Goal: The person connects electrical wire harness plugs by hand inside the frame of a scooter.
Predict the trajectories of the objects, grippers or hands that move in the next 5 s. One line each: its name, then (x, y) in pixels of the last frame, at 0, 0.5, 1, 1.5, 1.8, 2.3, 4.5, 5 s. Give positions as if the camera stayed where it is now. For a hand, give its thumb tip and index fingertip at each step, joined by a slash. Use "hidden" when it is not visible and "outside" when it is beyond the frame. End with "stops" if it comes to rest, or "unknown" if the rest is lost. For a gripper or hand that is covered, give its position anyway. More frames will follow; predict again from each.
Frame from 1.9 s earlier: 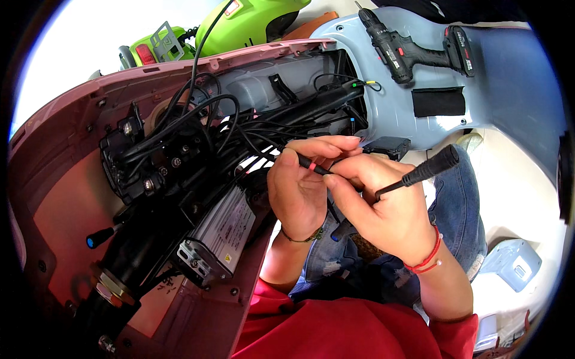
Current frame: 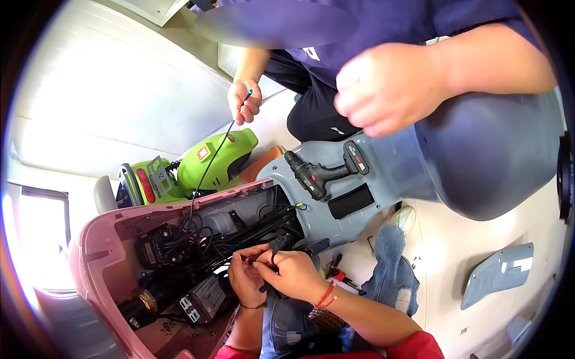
black cable with red-tipped plug: (274, 259) (277, 257) (280, 251) (292, 255) (298, 264) (302, 268) (233, 233) (231, 241)
black harness lead with red connector: (247, 261) (246, 262) (248, 257) (241, 262) (237, 264) (235, 261) (217, 232) (217, 232)
left hand: (232, 254)/(255, 250) (234, 255)/(259, 251) (235, 249)/(260, 245) (232, 254)/(261, 246) (232, 257)/(262, 250) (234, 259)/(260, 249) (277, 306)/(283, 298) (276, 307)/(284, 298)
right hand: (258, 266)/(265, 266) (261, 264)/(263, 262) (262, 261)/(264, 262) (266, 261)/(263, 264) (267, 266)/(261, 261) (268, 270)/(266, 266) (298, 237)/(284, 238) (307, 227)/(296, 224)

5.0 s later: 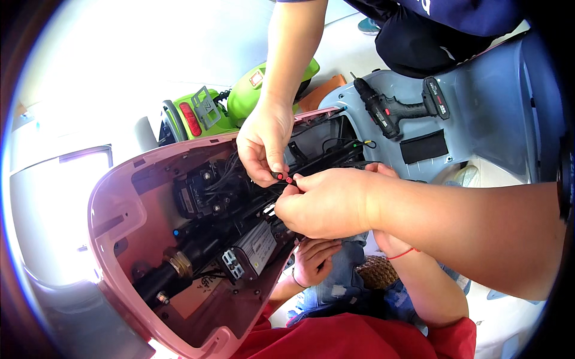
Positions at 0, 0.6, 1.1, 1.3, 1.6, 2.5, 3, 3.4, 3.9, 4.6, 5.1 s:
black cable with red-tipped plug: (290, 180) (291, 184) (294, 186) (295, 187) hidden hidden hidden (383, 139) (379, 161) (372, 190) (341, 166)
left hand: (328, 256)/(338, 248) (327, 257)/(337, 249) (325, 257)/(337, 249) (325, 257)/(337, 249) (325, 256)/(337, 249) (326, 257)/(336, 250) (325, 255)/(336, 249) (321, 255)/(332, 249) (326, 252)/(335, 244) (334, 254)/(341, 243) (333, 252)/(337, 235)
right hand: (384, 171)/(370, 166) (381, 166)/(368, 168) (377, 166)/(364, 170) (380, 165)/(366, 169) (380, 170)/(367, 171) (318, 199)/(314, 183) (333, 177)/(327, 166) (362, 155)/(350, 153) (279, 146)/(264, 126) (387, 154)/(373, 144) (395, 151)/(382, 146)

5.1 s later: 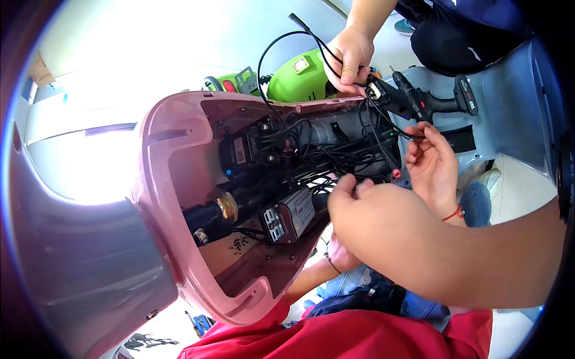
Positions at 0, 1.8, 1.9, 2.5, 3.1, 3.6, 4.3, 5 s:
black cable with red-tipped plug: (381, 144) hidden hidden hidden (427, 125) stops
black connector with blue tip: (231, 174) (231, 174) (231, 174) (231, 174) (231, 174) (228, 171) (251, 190) (229, 180)
left hand: (362, 237)/(366, 220) (370, 239)/(379, 227) (367, 239)/(376, 227) (369, 239)/(378, 227) (373, 244)/(378, 231) unknown
right hand: (430, 130)/(419, 125) (420, 122)/(406, 119) (436, 129)/(423, 121) (382, 151)/(374, 150) (331, 179)/(328, 165) (242, 177)/(242, 169) (259, 199)/(253, 180) (266, 210)/(248, 165)

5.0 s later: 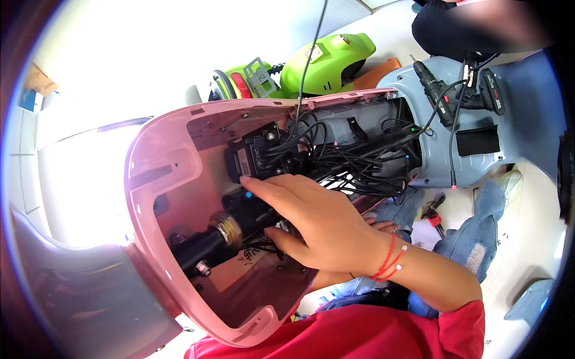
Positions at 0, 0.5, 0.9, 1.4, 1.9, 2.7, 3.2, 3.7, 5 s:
right hand: (275, 228)/(253, 183) (342, 195)/(337, 180) (375, 215)/(374, 205) (371, 200)/(372, 192) (366, 200)/(366, 188) (302, 231)/(289, 188) (296, 232)/(285, 194) (297, 235)/(292, 217) (362, 196)/(369, 196)

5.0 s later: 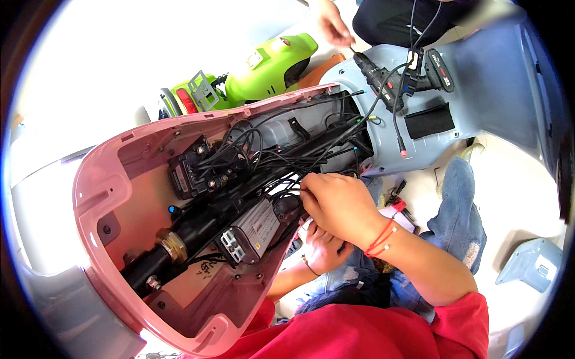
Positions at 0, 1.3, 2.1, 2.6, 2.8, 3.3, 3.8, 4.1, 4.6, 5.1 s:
left hand: (349, 244)/(348, 234) (345, 240)/(350, 229) (347, 239)/(349, 229) (348, 240)/(347, 229) (348, 240)/(347, 229) (348, 239)/(348, 228) (349, 240)/(347, 226) outside unknown
right hand: (308, 194)/(315, 193) (311, 174)/(312, 152) (311, 190)/(320, 191) (327, 207)/(338, 205) (340, 212)/(344, 207) (338, 204)/(340, 197) (345, 197)/(347, 186) (351, 198)/(354, 187) (344, 204)/(348, 189) (347, 204)/(350, 189)

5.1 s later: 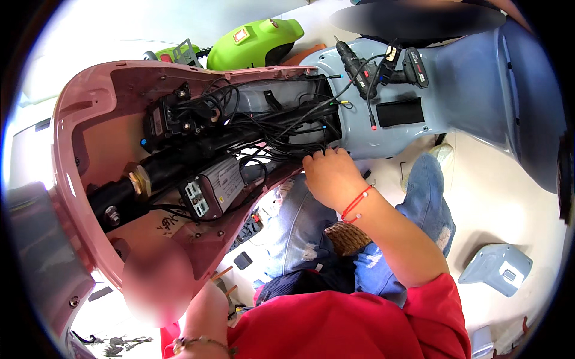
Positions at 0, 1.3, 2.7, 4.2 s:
left hand: outside (307, 220)/(318, 213) stops

